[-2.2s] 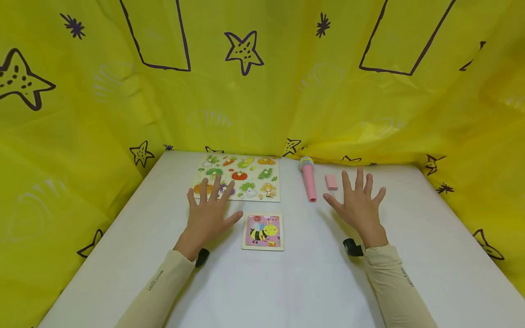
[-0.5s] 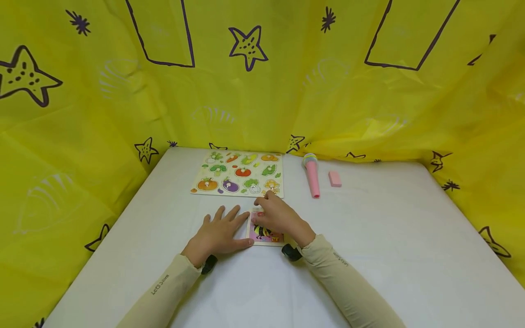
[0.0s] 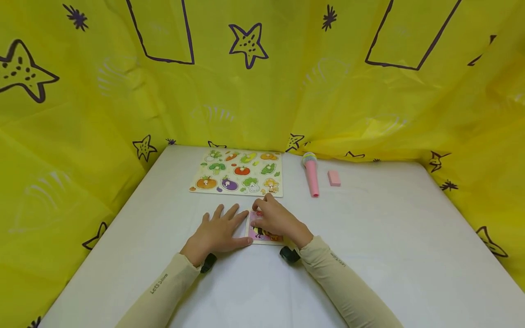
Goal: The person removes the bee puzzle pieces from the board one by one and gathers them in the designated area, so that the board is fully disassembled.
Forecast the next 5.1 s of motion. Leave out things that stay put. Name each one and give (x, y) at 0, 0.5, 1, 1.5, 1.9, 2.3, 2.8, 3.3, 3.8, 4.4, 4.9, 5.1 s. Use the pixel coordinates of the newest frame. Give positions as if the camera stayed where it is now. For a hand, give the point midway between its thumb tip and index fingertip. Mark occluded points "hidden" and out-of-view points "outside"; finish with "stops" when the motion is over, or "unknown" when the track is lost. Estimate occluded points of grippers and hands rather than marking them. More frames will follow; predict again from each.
pink corner puzzle piece with red mark: (255, 216) (254, 215) (254, 214) (260, 210) (281, 206) (307, 200) (326, 198) (330, 199) (325, 208) (333, 206) (339, 205) (343, 205)
right hand: (256, 219) (255, 219) (255, 216) (264, 208) (287, 203) (314, 196) (333, 194) (336, 196) (335, 200) (327, 207) (345, 200) (351, 201)

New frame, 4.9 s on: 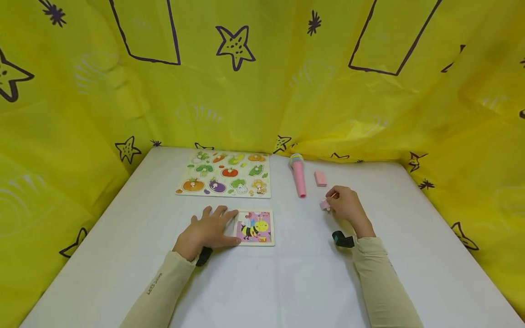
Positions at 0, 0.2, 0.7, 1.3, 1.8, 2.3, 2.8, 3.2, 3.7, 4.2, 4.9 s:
right hand: (331, 200) (337, 201) (339, 203) (334, 199) (292, 195) (258, 213) (253, 220) (253, 221) (254, 222) (254, 221) (251, 214)

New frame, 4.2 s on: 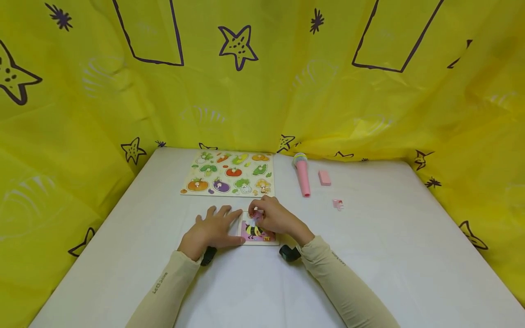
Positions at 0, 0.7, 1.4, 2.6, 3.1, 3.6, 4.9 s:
pink edge puzzle piece with red pattern: (258, 215) (257, 214) (281, 208) (339, 193) (351, 195) (354, 199) (352, 203)
right hand: (258, 220) (255, 213) (285, 208) (344, 192) (355, 195) (359, 200) (360, 206)

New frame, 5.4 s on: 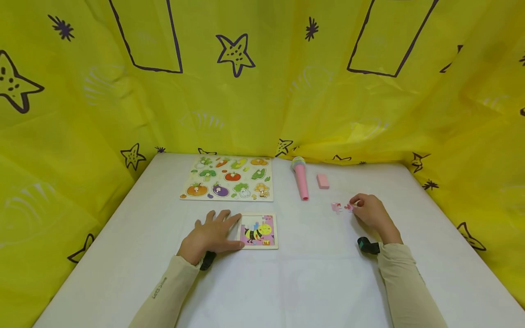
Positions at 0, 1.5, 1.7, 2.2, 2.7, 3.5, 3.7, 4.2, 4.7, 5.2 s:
pink and yellow corner puzzle piece: (268, 221) (268, 221) (267, 222) (267, 222) (267, 221) (268, 219) (272, 217) (304, 212) (339, 201) (360, 200)
right hand: (357, 207) (272, 218) (269, 223) (269, 227) (269, 228) (269, 218) (274, 215) (307, 209) (344, 197) (365, 197)

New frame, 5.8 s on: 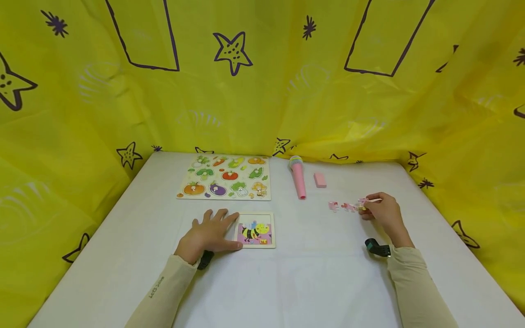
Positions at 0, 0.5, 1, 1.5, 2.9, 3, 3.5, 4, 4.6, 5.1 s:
pink bee tail puzzle piece: (244, 231) (244, 231) (244, 231) (244, 231) (244, 231) (244, 231) (243, 229) (244, 229) (251, 224) (281, 216)
right hand: (370, 201) (368, 199) (373, 205) (371, 201) (247, 225) (246, 227) (245, 231) (246, 226) (253, 221) (286, 215)

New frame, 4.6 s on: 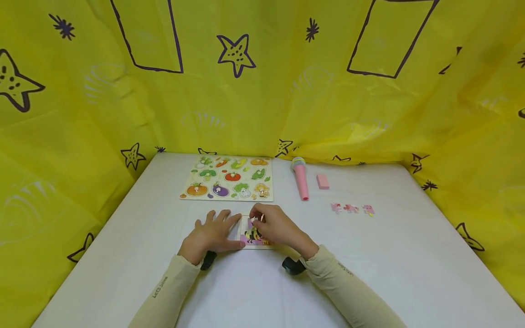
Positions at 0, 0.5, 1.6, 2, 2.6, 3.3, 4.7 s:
pink bee tail puzzle piece: (253, 225) (283, 217) (337, 216) (339, 219) stops
right hand: (256, 222) (289, 216) (344, 214) (347, 219) (343, 216) (278, 220) (262, 222)

